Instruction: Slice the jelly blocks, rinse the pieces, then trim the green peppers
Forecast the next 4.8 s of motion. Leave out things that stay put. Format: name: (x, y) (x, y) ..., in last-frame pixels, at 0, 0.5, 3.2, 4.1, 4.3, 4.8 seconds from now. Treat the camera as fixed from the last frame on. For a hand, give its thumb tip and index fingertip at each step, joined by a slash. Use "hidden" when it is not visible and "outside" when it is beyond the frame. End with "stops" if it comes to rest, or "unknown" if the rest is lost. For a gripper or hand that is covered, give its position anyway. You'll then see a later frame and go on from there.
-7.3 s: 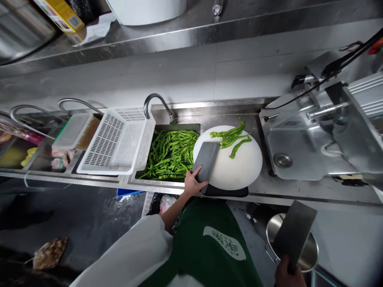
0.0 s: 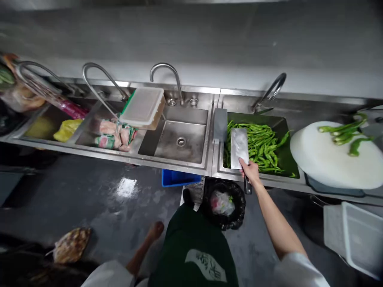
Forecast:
steel cleaver with black handle: (240, 150) (226, 143) (218, 127) (216, 124) (216, 125) (211, 118)
gray rectangular whetstone: (220, 125) (220, 125) (220, 125) (220, 125) (220, 125) (208, 126)
curved steel faucet spout: (168, 65) (168, 65) (174, 75) (181, 78) stops
right hand: (238, 161)/(242, 168) (225, 148)/(229, 152) (218, 131)/(219, 136) (217, 127)/(219, 132) (217, 128)/(220, 132) (213, 123)/(215, 126)

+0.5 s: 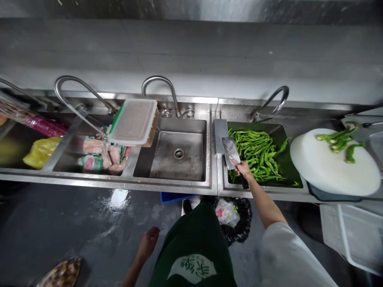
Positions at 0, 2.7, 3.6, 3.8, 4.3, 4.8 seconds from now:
steel cleaver with black handle: (232, 154) (221, 135) (219, 132) (219, 132) (213, 125) (214, 124)
gray rectangular whetstone: (220, 136) (220, 136) (220, 136) (220, 136) (211, 135) (213, 132)
curved steel faucet spout: (160, 78) (172, 83) (178, 84) stops
right hand: (231, 159)/(235, 164) (221, 140)/(222, 145) (220, 136)/(222, 140) (219, 136)/(222, 140) (215, 131)/(217, 134) (216, 128)/(219, 131)

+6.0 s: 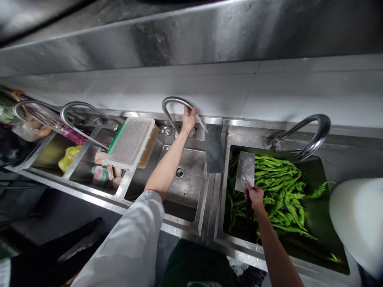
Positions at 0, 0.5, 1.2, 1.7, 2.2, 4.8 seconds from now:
steel cleaver with black handle: (245, 172) (251, 180) (247, 178) (245, 177) (249, 185) (223, 156)
right hand: (244, 179)/(249, 187) (250, 190)/(253, 197) (246, 186)/(250, 194) (244, 186)/(247, 194) (248, 194)/(252, 203) (224, 163)/(226, 168)

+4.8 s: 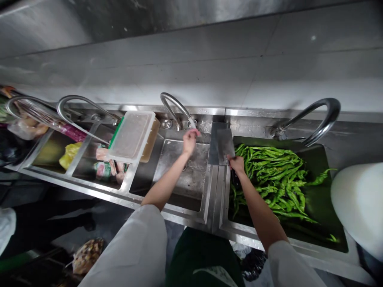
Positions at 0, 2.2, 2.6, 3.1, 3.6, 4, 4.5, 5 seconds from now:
steel cleaver with black handle: (226, 147) (227, 144) (228, 138) (226, 148) (221, 166) (222, 167) (221, 167) (227, 152)
left hand: (196, 130)/(202, 129) (224, 157)/(236, 145) (223, 156)/(235, 144) (223, 161)/(234, 149) (221, 173)/(231, 162) (219, 173)/(230, 163) (221, 175)/(231, 165) (223, 169)/(232, 158)

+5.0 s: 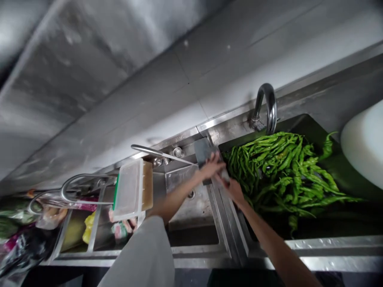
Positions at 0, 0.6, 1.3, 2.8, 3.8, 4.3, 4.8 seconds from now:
steel cleaver with black handle: (218, 166) (220, 168) (222, 172) (211, 158) (212, 162) (214, 178) (211, 192)
gray rectangular whetstone: (204, 157) (204, 157) (204, 157) (204, 157) (201, 169) (195, 193) (195, 193)
left hand: (221, 186)/(226, 170) (222, 183)/(226, 167) (225, 185)/(226, 168) (218, 167)/(218, 153) (206, 173)/(204, 173) (212, 189)/(212, 190) unknown
right hand: (223, 185)/(225, 189) (225, 184)/(227, 187) (227, 185)/(229, 190) (219, 167)/(223, 173) (227, 192)/(221, 175) (225, 211)/(220, 195) (218, 233)/(214, 216)

